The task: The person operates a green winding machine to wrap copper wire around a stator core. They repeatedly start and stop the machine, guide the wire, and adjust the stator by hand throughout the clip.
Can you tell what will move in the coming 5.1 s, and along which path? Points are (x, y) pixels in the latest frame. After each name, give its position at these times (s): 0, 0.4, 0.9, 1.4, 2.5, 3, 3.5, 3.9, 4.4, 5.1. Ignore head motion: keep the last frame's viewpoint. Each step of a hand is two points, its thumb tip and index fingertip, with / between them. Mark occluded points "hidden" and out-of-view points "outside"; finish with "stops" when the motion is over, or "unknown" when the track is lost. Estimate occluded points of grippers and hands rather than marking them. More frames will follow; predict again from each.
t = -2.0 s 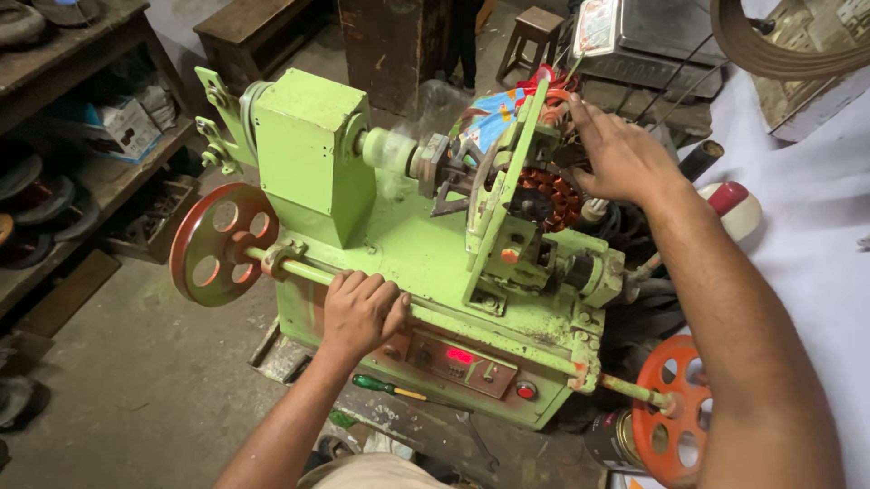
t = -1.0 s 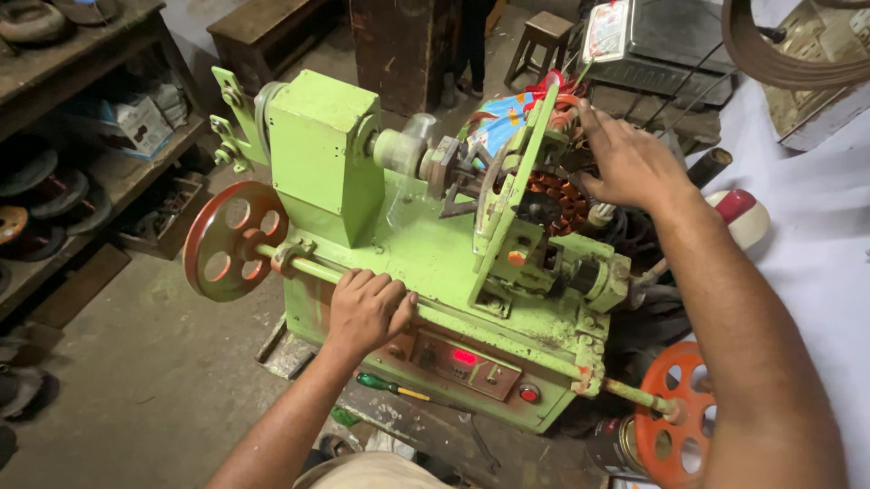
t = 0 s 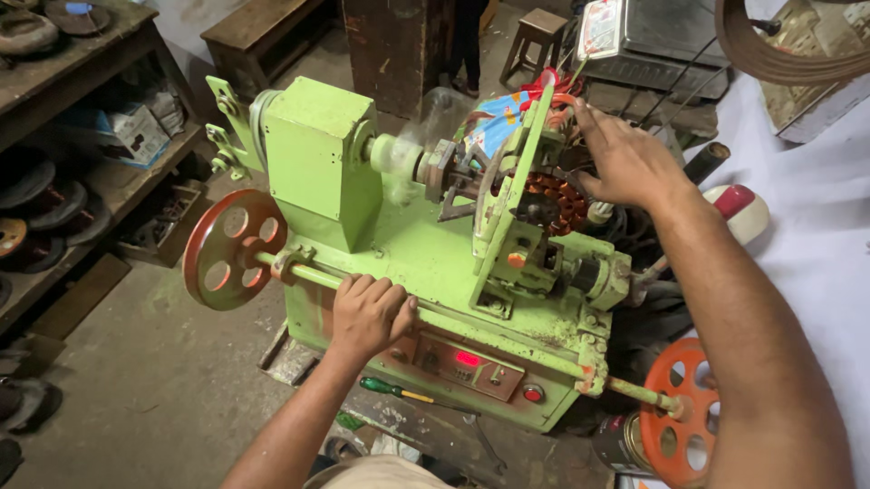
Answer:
green control bar with orange wheels: (453, 325) (453, 326) (452, 325) (450, 325) (424, 314) (416, 287) stops
perforated metal winding arm: (399, 195) (399, 195) (399, 195) (399, 195) (399, 195) (429, 164) (397, 207) (388, 207) stops
left hand: (411, 296)/(395, 302) (410, 297)/(396, 303) (410, 298)/(396, 302) (412, 294)/(388, 311) (410, 292)/(399, 273) (452, 240)/(451, 186) (483, 302)/(479, 239) (484, 267)/(490, 232) (542, 238)/(540, 187) (532, 240)/(520, 227)
right hand: (583, 179)/(585, 97) (583, 179)/(584, 97) (583, 179)/(585, 96) (584, 172)/(584, 97) (607, 154)/(616, 122) (533, 255)/(521, 208) (520, 260)/(510, 236) (526, 265)/(536, 216) (594, 215)/(582, 187) (631, 238)/(668, 212)

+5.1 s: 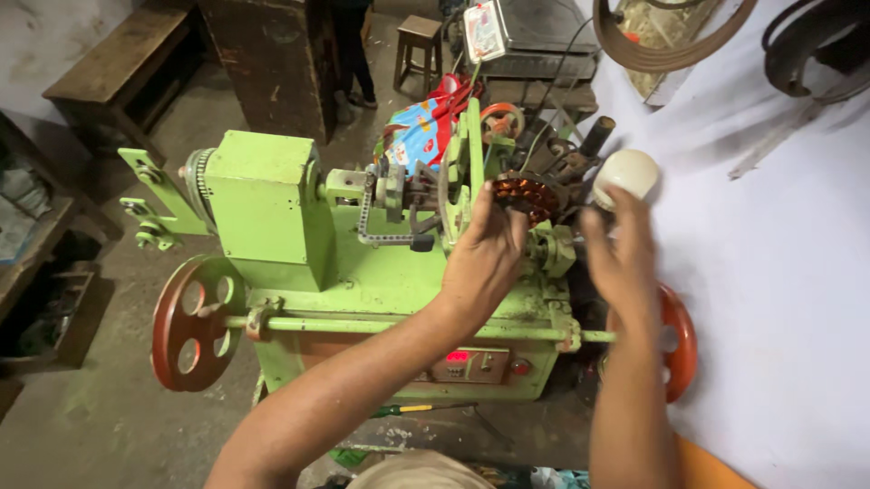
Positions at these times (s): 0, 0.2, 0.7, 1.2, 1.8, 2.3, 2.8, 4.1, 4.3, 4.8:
lever with red handle: (641, 171) (641, 171) (641, 171) (641, 171) (641, 171) (641, 171) hidden hidden (600, 218) (644, 168)
left hand: (507, 234)/(493, 224) (506, 236)/(498, 211) (498, 257)/(490, 249) (526, 147)/(525, 137) (516, 174)/(510, 178) (516, 169)/(542, 170) (518, 169)/(550, 144) (495, 196)/(500, 173) (513, 183)/(526, 150) (383, 382)/(389, 363)
right hand: (590, 212)/(608, 184) (546, 177)/(526, 162) (537, 223)/(524, 200) (538, 217)/(516, 205) (527, 206)/(520, 193) (527, 221)/(519, 208) (574, 297)/(579, 280) (578, 139)/(590, 155) (558, 140)/(584, 151) (508, 139)/(500, 121)

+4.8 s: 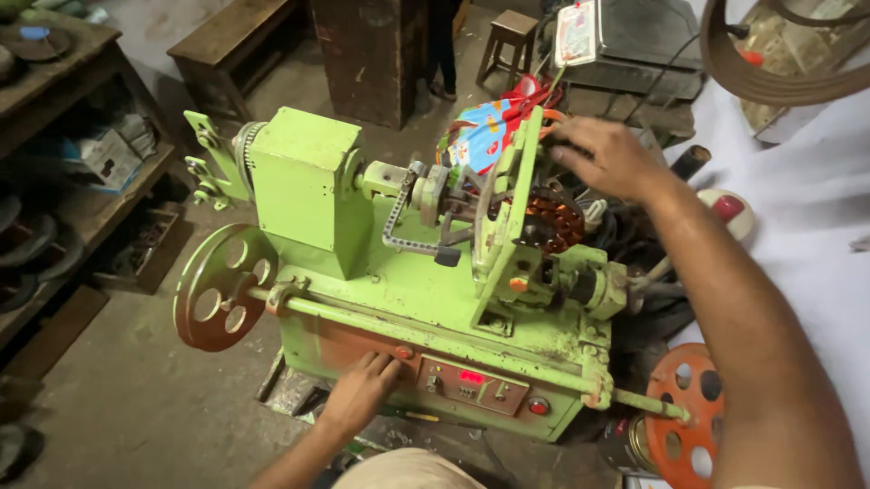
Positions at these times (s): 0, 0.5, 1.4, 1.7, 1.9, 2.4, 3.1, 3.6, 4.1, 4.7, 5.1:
left hand: (387, 386)/(397, 368) (395, 394)/(387, 382) (387, 336)/(373, 317) (385, 337)/(371, 317) (385, 338)/(369, 318) (384, 337)/(370, 317) (386, 336)/(371, 316) (386, 335)/(371, 315) (386, 334)/(372, 314) (386, 335)/(371, 313) (388, 330)/(369, 324)
right hand: (557, 157)/(552, 134) (536, 171)/(531, 134) (558, 169)/(567, 109) (560, 173)/(569, 111) (556, 173)/(566, 110) (561, 173)/(565, 113) (563, 173)/(567, 114) (559, 171)/(567, 114) (564, 171)/(569, 112) stops

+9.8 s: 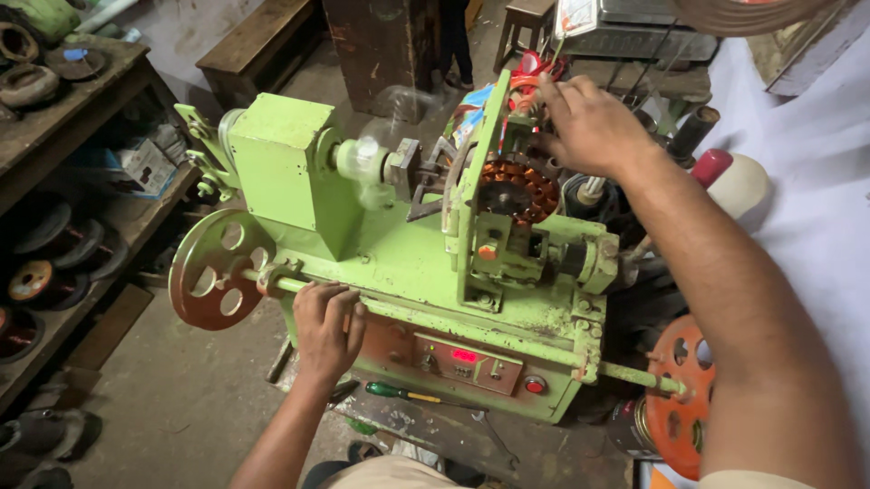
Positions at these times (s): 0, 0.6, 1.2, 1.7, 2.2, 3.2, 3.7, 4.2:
left hand: (360, 304)/(354, 292) (359, 301)/(352, 291) (363, 304)/(359, 288) (363, 303)/(358, 288) (361, 304)/(357, 289) (364, 300)/(355, 298) (369, 280)/(349, 299) (362, 280)/(348, 293)
right hand: (549, 143)/(547, 74) (551, 143)/(549, 75) (550, 142)/(549, 73) (550, 142)/(549, 74) (550, 143)/(549, 73) (547, 145)/(550, 75) (544, 140)/(557, 72) (557, 124)/(566, 85)

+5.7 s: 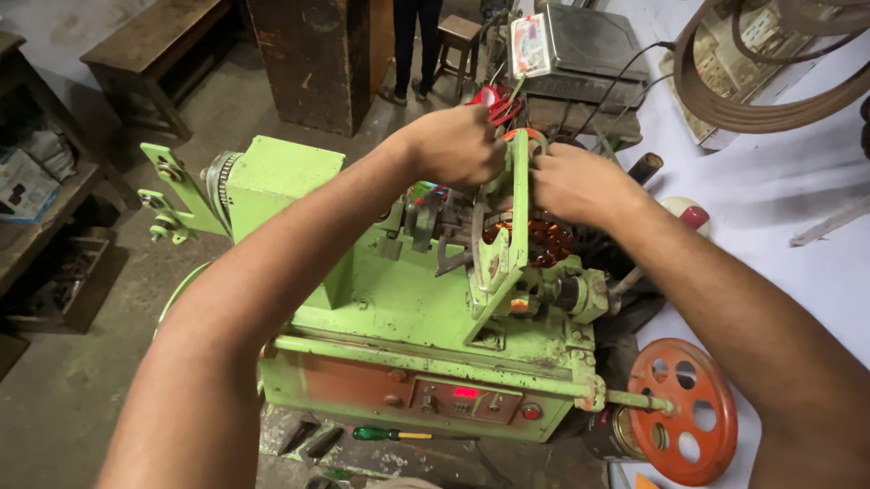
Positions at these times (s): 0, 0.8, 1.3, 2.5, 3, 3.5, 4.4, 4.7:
copper-wound stator core: (538, 240) (551, 236) (550, 238) (562, 244) (557, 241) (558, 243) (563, 259) (563, 257)
lever with red handle: (691, 219) (691, 219) (702, 296) (663, 423) (663, 423) (663, 423) (663, 423) (662, 411)
left hand: (477, 176)/(467, 154) (539, 193)/(549, 184) (530, 202)/(549, 201) (531, 216)/(544, 214) (526, 218)/(540, 217) (529, 222)/(542, 213) (554, 222)/(569, 198) (597, 236)/(599, 215)
right hand: (553, 197)/(563, 201) (560, 218)/(537, 209) (676, 263)/(695, 295) (582, 246)/(596, 204) (565, 232)/(576, 228) (560, 254)/(561, 244) (596, 301)/(620, 263) (645, 394)/(687, 373)

